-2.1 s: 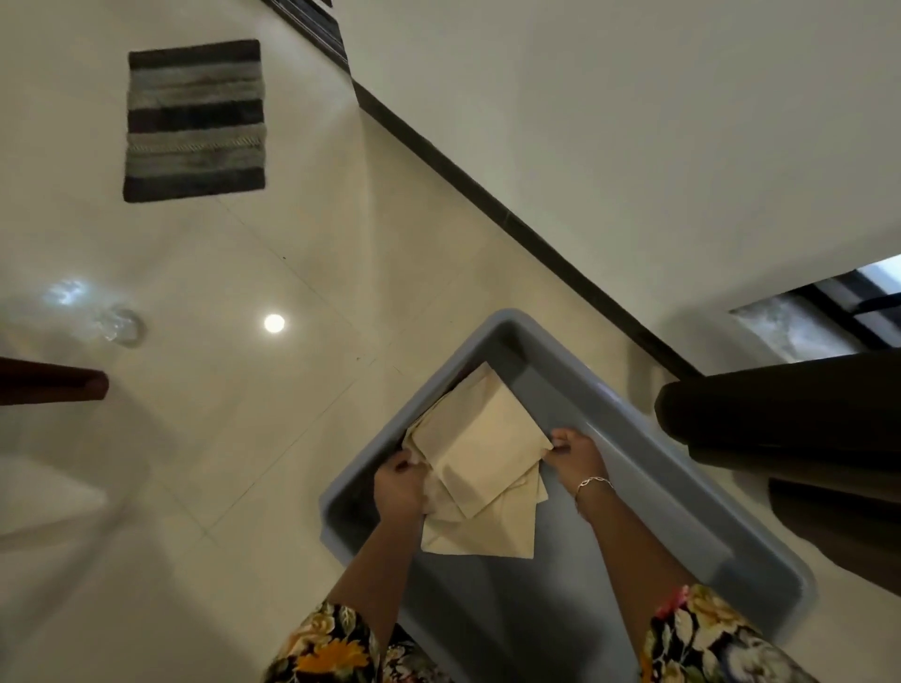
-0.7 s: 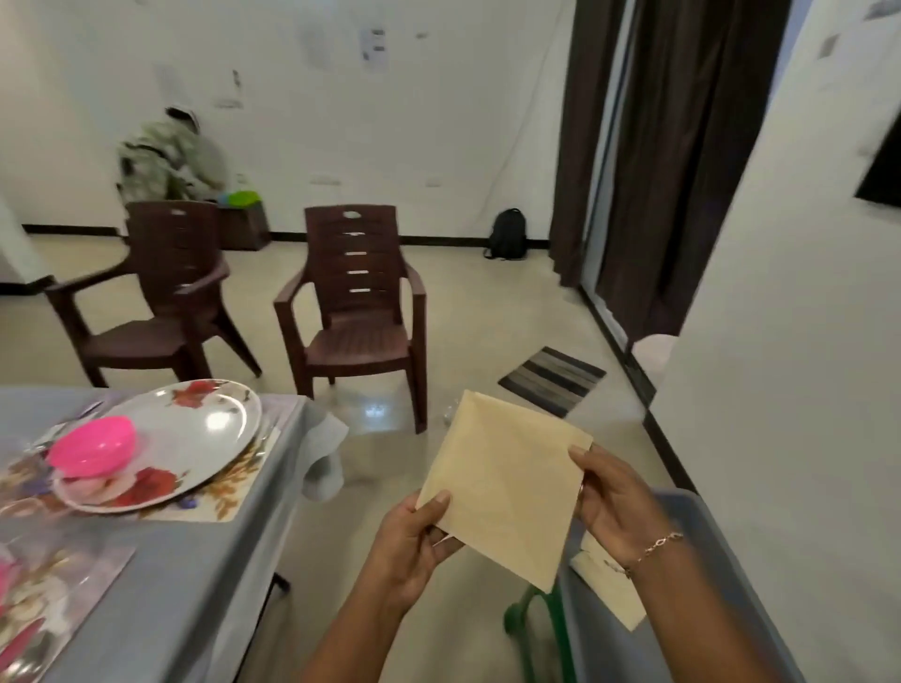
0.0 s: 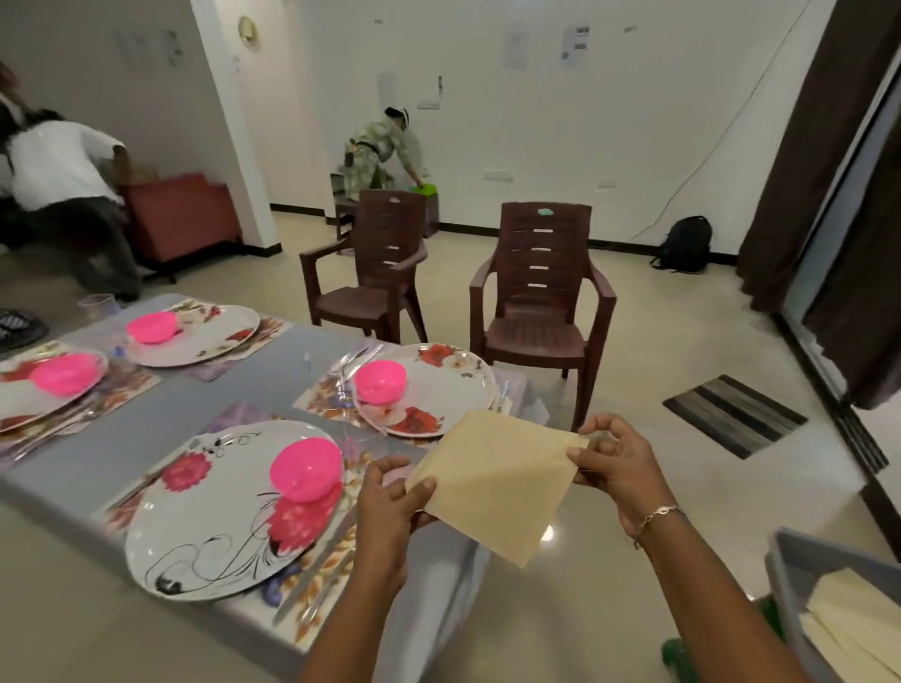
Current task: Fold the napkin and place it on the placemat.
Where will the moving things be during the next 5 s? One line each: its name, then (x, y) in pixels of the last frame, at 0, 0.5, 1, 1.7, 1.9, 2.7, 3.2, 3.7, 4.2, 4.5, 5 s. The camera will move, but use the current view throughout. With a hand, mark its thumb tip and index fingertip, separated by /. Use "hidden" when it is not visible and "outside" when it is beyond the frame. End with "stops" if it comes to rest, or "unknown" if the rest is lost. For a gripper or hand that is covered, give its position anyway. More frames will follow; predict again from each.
beige paper napkin: (498, 482) (414, 492) (379, 488) (369, 478) (363, 458) (373, 491) (392, 505) (372, 506) (328, 473) (355, 508) (376, 539)
left hand: (432, 483)/(415, 465) (332, 478)/(335, 462) (295, 467)/(322, 471) (302, 495)/(290, 450) (293, 485)/(292, 466) (297, 478)/(304, 466) (334, 536)/(344, 533) (350, 517)/(366, 497) (330, 492)/(351, 476) (333, 506)/(343, 486) (316, 487)/(311, 456)
right hand: (567, 453)/(577, 435) (485, 454)/(475, 439) (457, 448)/(445, 437) (450, 441)/(453, 394) (456, 437)/(438, 404) (455, 429)/(435, 425) (453, 437)/(447, 449) (377, 460)/(374, 470) (315, 541)/(328, 542) (390, 467)/(382, 471) (392, 491)/(376, 500)

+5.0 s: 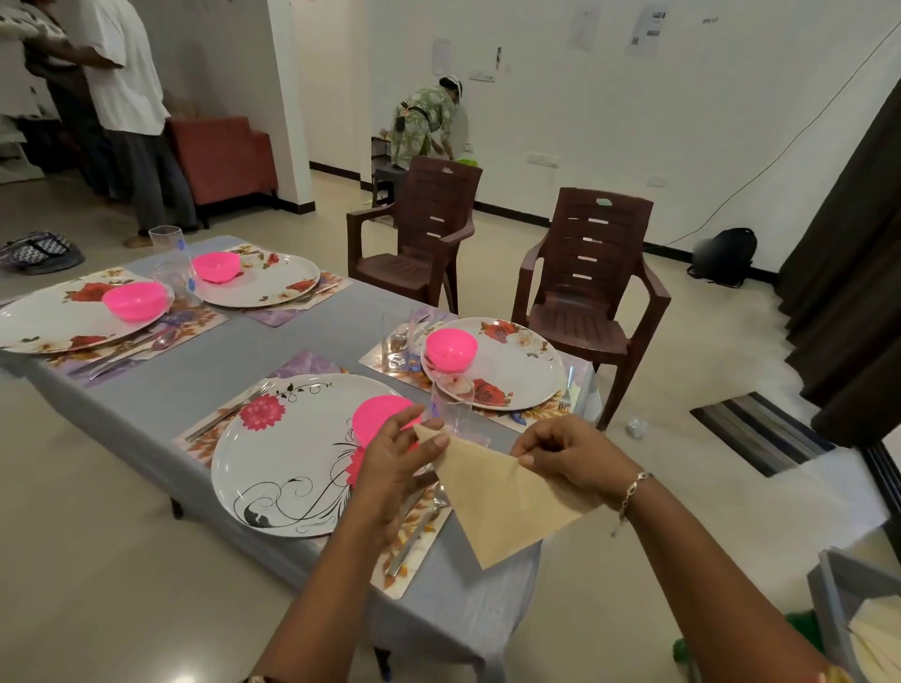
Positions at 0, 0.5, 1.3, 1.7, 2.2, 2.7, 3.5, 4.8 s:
beige paper napkin: (507, 500) (489, 513) (487, 528) (478, 515) (482, 529) (487, 524) stops
left hand: (445, 441)/(432, 409) (424, 517)/(423, 506) (437, 553)/(441, 546) (503, 597)/(490, 571) (454, 608)/(442, 584) (297, 533)/(292, 526) (250, 519)/(298, 454) (252, 516)/(289, 479)
right hand: (521, 455)/(506, 462) (513, 463)/(512, 458) (492, 477)/(493, 457) (497, 571)/(479, 540) (505, 508)/(502, 488) (414, 459)/(410, 463) (279, 505)/(312, 476) (281, 539)/(330, 502)

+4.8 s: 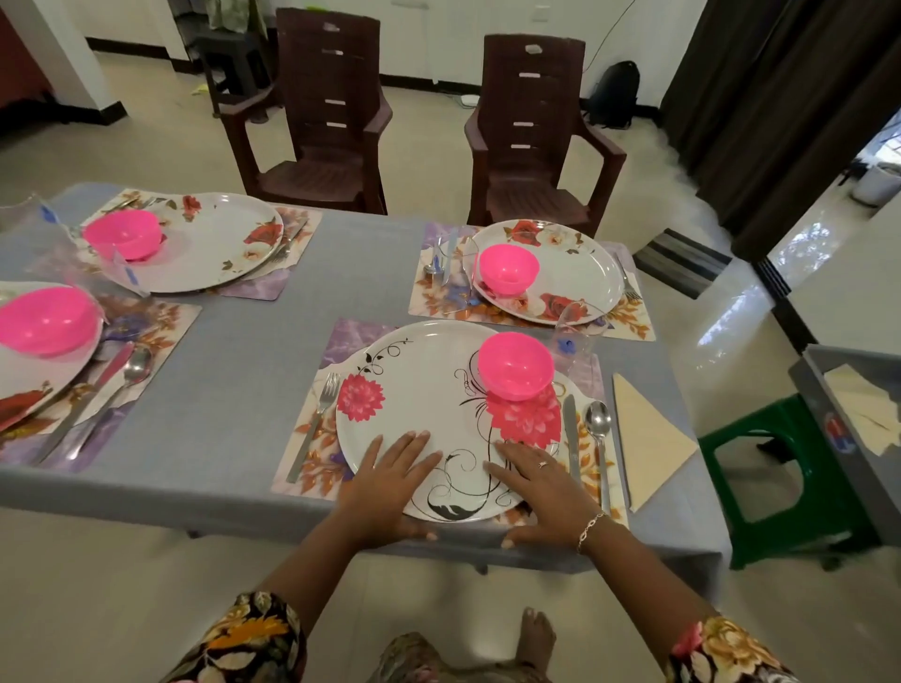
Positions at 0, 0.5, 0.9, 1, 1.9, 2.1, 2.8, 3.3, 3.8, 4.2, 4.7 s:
left hand: (446, 530)/(429, 471) (432, 517)/(430, 461) (445, 510)/(429, 457) (445, 509)/(430, 457) (446, 521)/(436, 454) (449, 520)/(437, 454) (466, 502)/(445, 451) (746, 473)/(717, 454) outside/(895, 425) outside outside/(899, 359)
right hand: (492, 538)/(491, 476) (516, 525)/(497, 472) (515, 503)/(502, 465) (519, 502)/(505, 464) (549, 514)/(542, 455) (543, 517)/(536, 475) (523, 497)/(507, 464) (781, 501)/(763, 480) outside outside outside

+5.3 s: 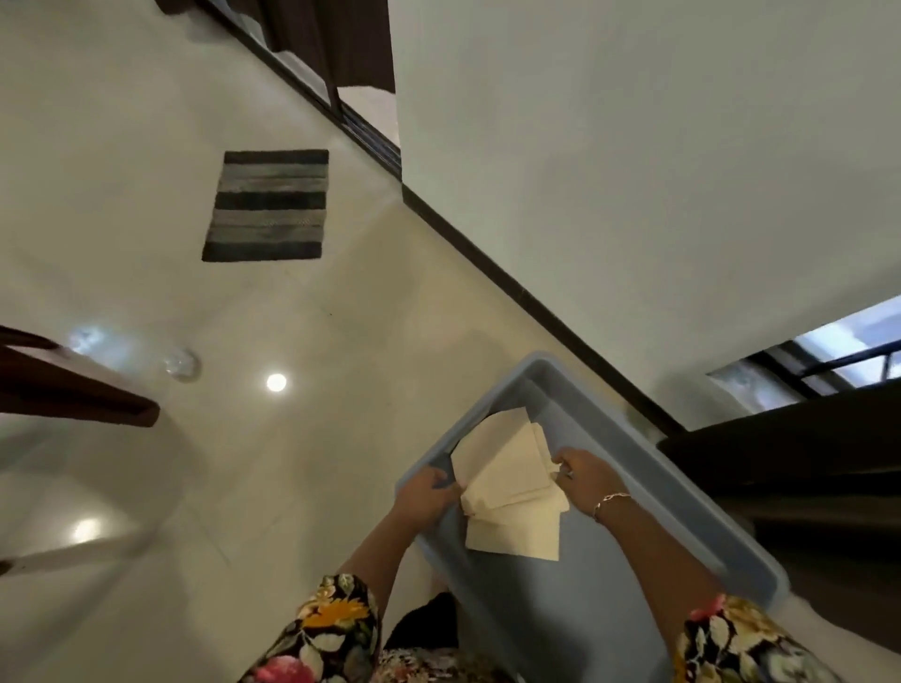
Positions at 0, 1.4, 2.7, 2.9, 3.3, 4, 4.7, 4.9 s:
beige paper napkin: (501, 459) (565, 502) hidden hidden hidden hidden hidden hidden
left hand: (463, 481)/(455, 484) (515, 557)/(519, 558) unknown
right hand: (554, 472)/(553, 463) (595, 516)/(597, 527) unknown

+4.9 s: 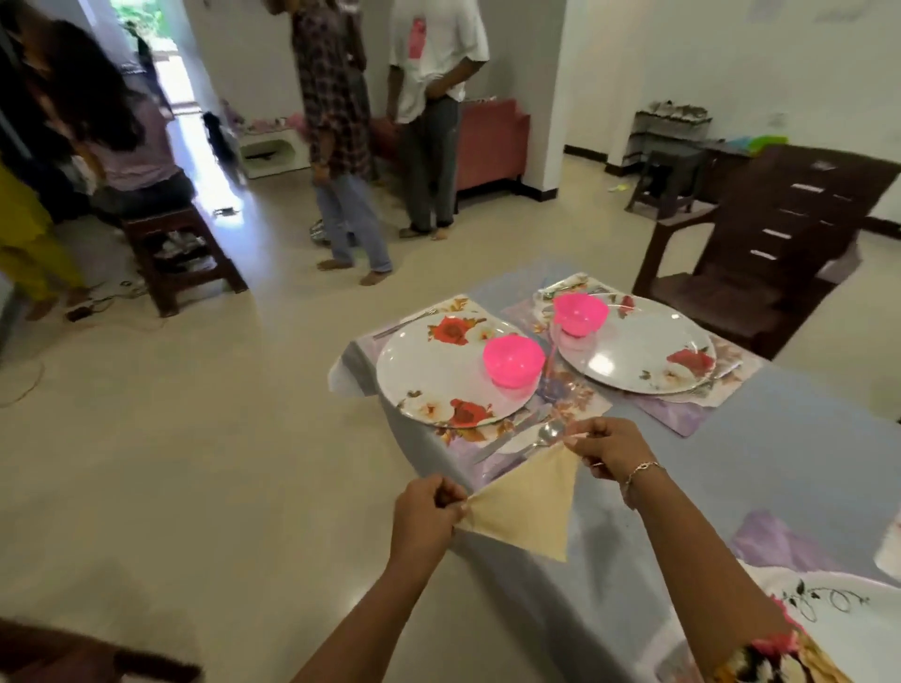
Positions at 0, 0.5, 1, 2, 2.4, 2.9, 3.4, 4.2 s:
beige paper napkin: (529, 503) (596, 477) (597, 459) (586, 468) stops
left hand: (464, 509)/(465, 503) (541, 489)/(545, 486) (537, 485)/(543, 478) (436, 362)/(440, 358) (395, 376)/(401, 397) (370, 352)/(430, 365) (401, 369)/(408, 384) (516, 648)/(551, 631)
right hand: (568, 447)/(567, 441) (623, 429)/(623, 422) (572, 454)/(599, 444) (477, 419)/(496, 402) (392, 416)/(410, 419) (403, 405)/(426, 391) (407, 400)/(437, 395) outside

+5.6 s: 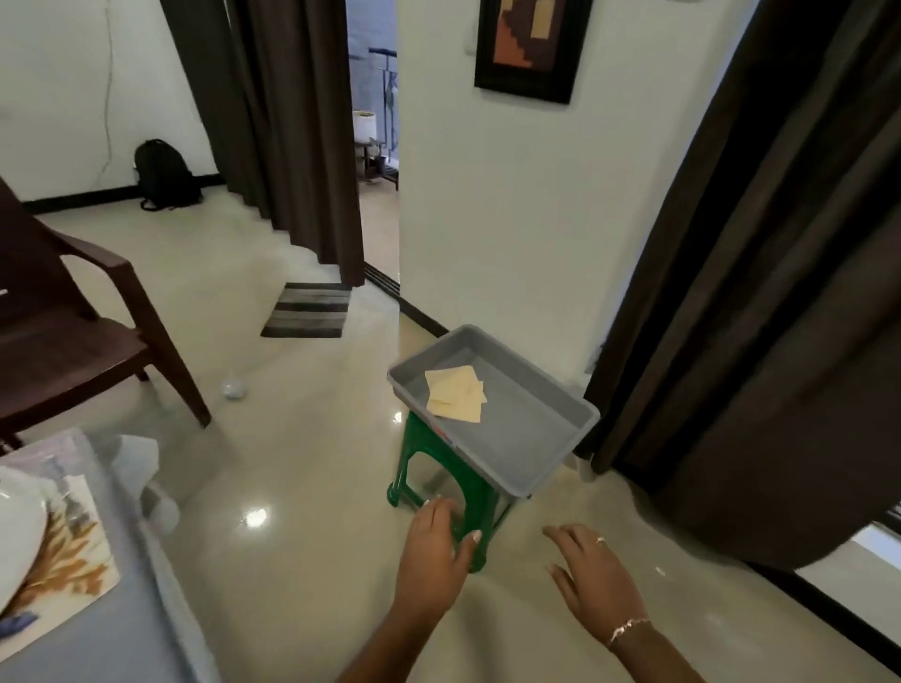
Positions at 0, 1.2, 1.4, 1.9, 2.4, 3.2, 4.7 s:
beige paper napkin: (455, 393) (455, 393) (450, 392) (449, 381) (448, 395) (458, 269) (94, 264)
left hand: (473, 525)/(460, 500) (448, 389)/(441, 391) (444, 385)/(440, 388) (446, 380)/(439, 383) (434, 378)/(428, 380) (438, 328)/(435, 337) (60, 286)/(58, 263)
right hand: (545, 577)/(540, 542) (486, 386)/(484, 389) (476, 388)/(476, 387) (479, 374)/(476, 378) (453, 388)/(456, 389) (456, 271)/(454, 271) (91, 227)/(85, 221)

